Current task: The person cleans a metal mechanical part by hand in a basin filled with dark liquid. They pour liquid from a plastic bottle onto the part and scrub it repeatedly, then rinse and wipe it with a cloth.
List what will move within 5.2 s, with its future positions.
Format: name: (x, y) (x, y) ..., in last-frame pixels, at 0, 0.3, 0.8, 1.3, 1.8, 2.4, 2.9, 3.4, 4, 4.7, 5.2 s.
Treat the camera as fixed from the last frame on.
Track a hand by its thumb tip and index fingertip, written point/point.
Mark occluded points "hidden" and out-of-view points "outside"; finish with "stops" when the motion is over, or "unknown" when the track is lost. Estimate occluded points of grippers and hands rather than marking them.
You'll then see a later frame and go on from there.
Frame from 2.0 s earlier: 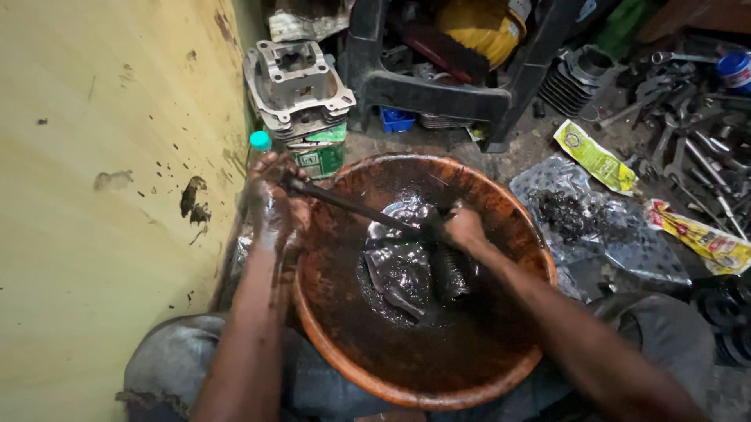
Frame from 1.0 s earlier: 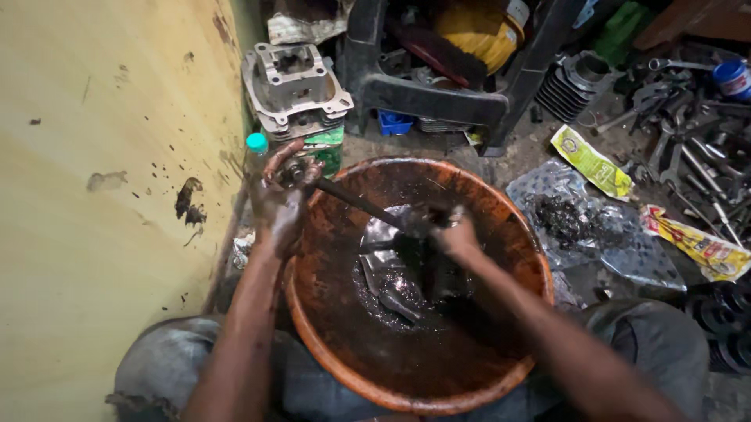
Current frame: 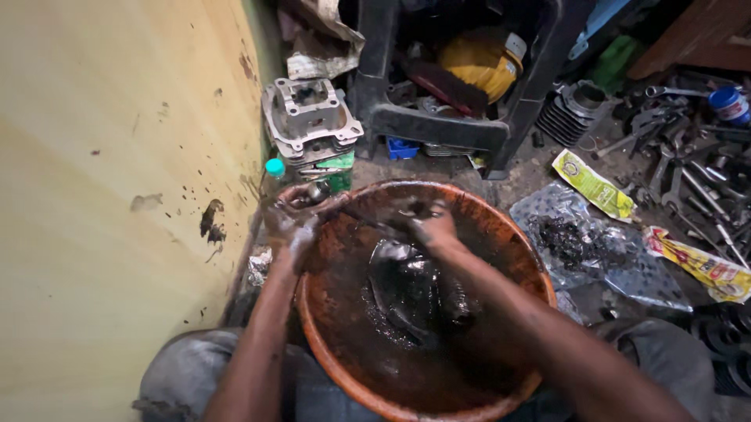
long dark metal rod with eye end: (370, 219) (373, 220) (372, 218) (376, 217) (388, 220) (399, 210) (412, 207) (415, 208) (416, 212) (421, 218) (424, 213)
left hand: (280, 194)/(301, 182) (317, 200)/(311, 178) (309, 181)/(331, 170) (334, 201)/(310, 160) (339, 197)/(333, 168) (381, 170)/(384, 147) (396, 198)/(390, 154) (410, 205)/(411, 167) (432, 197)/(428, 163) (432, 189)/(430, 164) (443, 184)/(445, 162)
right hand: (403, 217)/(401, 210) (426, 225)/(426, 218) (366, 198)/(369, 190) (365, 203)/(375, 190) (454, 242)/(454, 232) (433, 251)/(436, 238) (421, 179)/(420, 152) (432, 179)/(436, 142) (420, 128)/(429, 133) (436, 198)/(422, 164) (438, 171)/(422, 154)

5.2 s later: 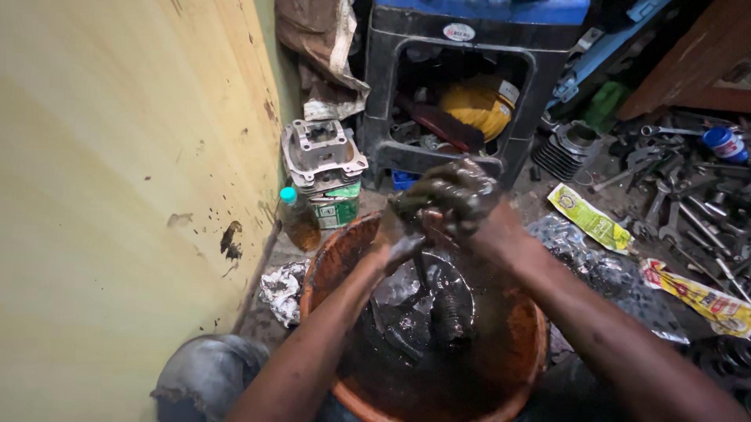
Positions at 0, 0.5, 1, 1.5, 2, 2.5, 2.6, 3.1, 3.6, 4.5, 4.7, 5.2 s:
long dark metal rod with eye end: (415, 249) (417, 253) (416, 254) (420, 253) (418, 250) (405, 242) (406, 245) (395, 245) (353, 257) (345, 256) (347, 258) (335, 249)
left hand: (436, 223)/(438, 204) (430, 221)/(435, 214) (397, 195)/(438, 218) (434, 208)/(439, 201) (433, 225)/(433, 208) (416, 197)/(414, 201) (417, 201)/(414, 200) (412, 249)/(411, 253) (346, 236)/(353, 245) (340, 226)/(345, 248) (338, 227)/(343, 248) (333, 225)/(337, 233)
right hand: (425, 212)/(411, 199) (453, 208)/(434, 190) (454, 212)/(441, 191) (448, 204)/(425, 198) (470, 223)/(454, 210) (452, 281)/(460, 281) (460, 271)/(457, 265) (451, 281)/(454, 276) (410, 278)/(427, 269) (421, 278)/(426, 259) (429, 276)/(438, 276) (433, 274)/(438, 263)

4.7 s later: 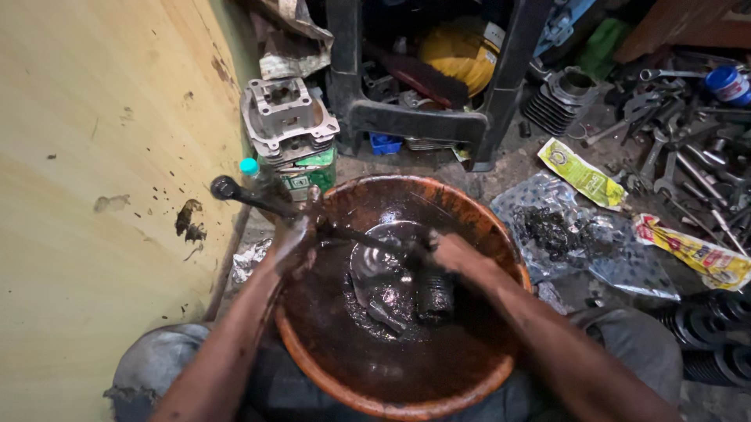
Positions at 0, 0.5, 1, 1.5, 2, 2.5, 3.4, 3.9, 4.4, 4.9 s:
long dark metal rod with eye end: (322, 226) (308, 217) (308, 199) (327, 202) (338, 177) (324, 186) (342, 176) (347, 177) (351, 177) (343, 162)
left hand: (309, 194)/(317, 215) (303, 191)/(310, 200) (298, 166)/(301, 184) (330, 170)/(324, 188) (331, 120)/(336, 152) (321, 131)/(316, 153) (336, 143)/(336, 153) (324, 121)/(333, 128) (323, 128)/(331, 102) (317, 102)/(326, 108)
right hand: (410, 241)/(421, 240) (413, 239)/(419, 226) (418, 277)/(402, 265) (389, 276)/(358, 257) (419, 277)/(392, 265) (435, 252)/(442, 241) (412, 252)/(406, 239) (414, 237)/(406, 223) (404, 265)/(407, 253) (407, 266)/(404, 238)

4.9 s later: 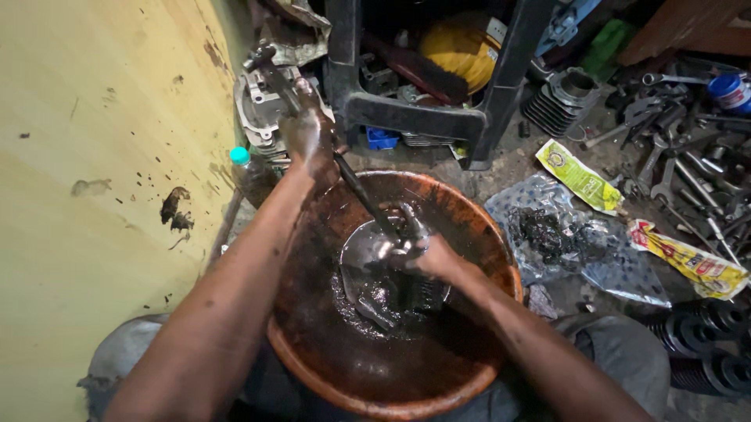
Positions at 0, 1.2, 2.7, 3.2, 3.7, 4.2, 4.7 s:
long dark metal rod with eye end: (336, 158) (339, 210) (278, 249) (279, 254) (306, 241) (363, 220) (358, 220)
plastic bottle with teal cap: (255, 181) (255, 181) (242, 181) (235, 199) (348, 157) (475, 70) (461, 42)
left hand: (310, 96)/(319, 103) (348, 182)/(336, 160) (243, 240)/(255, 221) (241, 240)/(246, 219) (304, 215)/(314, 196) (339, 142)/(365, 142) (334, 139)/(370, 145)
right hand: (398, 266)/(396, 237) (427, 247)/(432, 244) (261, 160)/(257, 174) (231, 166)/(227, 183) (366, 143)/(365, 154) (502, 46)/(476, 55) (480, 15)/(464, 34)

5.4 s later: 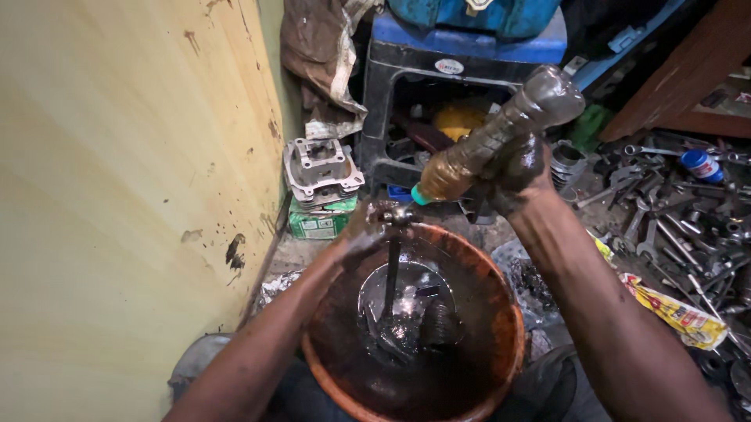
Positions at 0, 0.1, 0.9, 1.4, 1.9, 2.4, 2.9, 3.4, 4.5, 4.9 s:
left hand: (406, 234)/(403, 202) (406, 236)/(402, 208) (380, 183)/(406, 197) (387, 186)/(405, 194) (385, 183)/(404, 194) (406, 226)/(406, 211) (374, 184)/(403, 194) (403, 221)/(408, 205) (382, 200)/(404, 204) (401, 230)/(401, 211)
right hand: (505, 113)/(495, 125) (504, 112)/(495, 126) (509, 111)/(493, 130) (504, 117)/(493, 131) (501, 125)/(489, 136) (508, 121)/(494, 141) (506, 123)/(491, 136) (511, 115)/(496, 127) (508, 118)/(488, 130) (507, 121)/(487, 131)

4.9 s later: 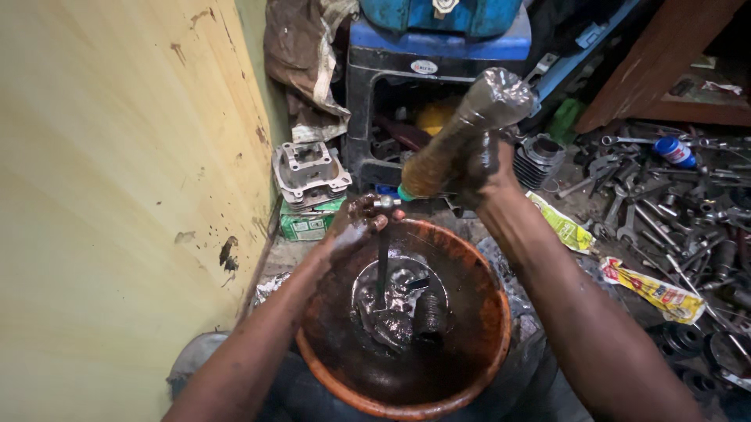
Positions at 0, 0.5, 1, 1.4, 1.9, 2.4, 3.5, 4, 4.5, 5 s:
plastic bottle with teal cap: (465, 136) (470, 134) (471, 142) (466, 146) (467, 152) (469, 160) (460, 156) (450, 172) (449, 172) (454, 179)
left hand: (387, 224)/(388, 206) (388, 219)/(390, 205) (358, 188)/(383, 200) (358, 195)/(379, 200) (371, 196)/(381, 196) (357, 186)/(379, 197) (377, 211)/(374, 211) (349, 204)/(359, 210) (372, 225)/(369, 220) (368, 224)/(370, 221)
right hand: (482, 113)/(463, 124) (485, 115)/(468, 123) (482, 120)/(467, 129) (479, 125)/(466, 134) (477, 133)/(465, 139) (476, 137)/(466, 142) (467, 143)/(461, 145) (450, 168)/(446, 168) (454, 168)/(449, 165) (459, 162)/(454, 161)

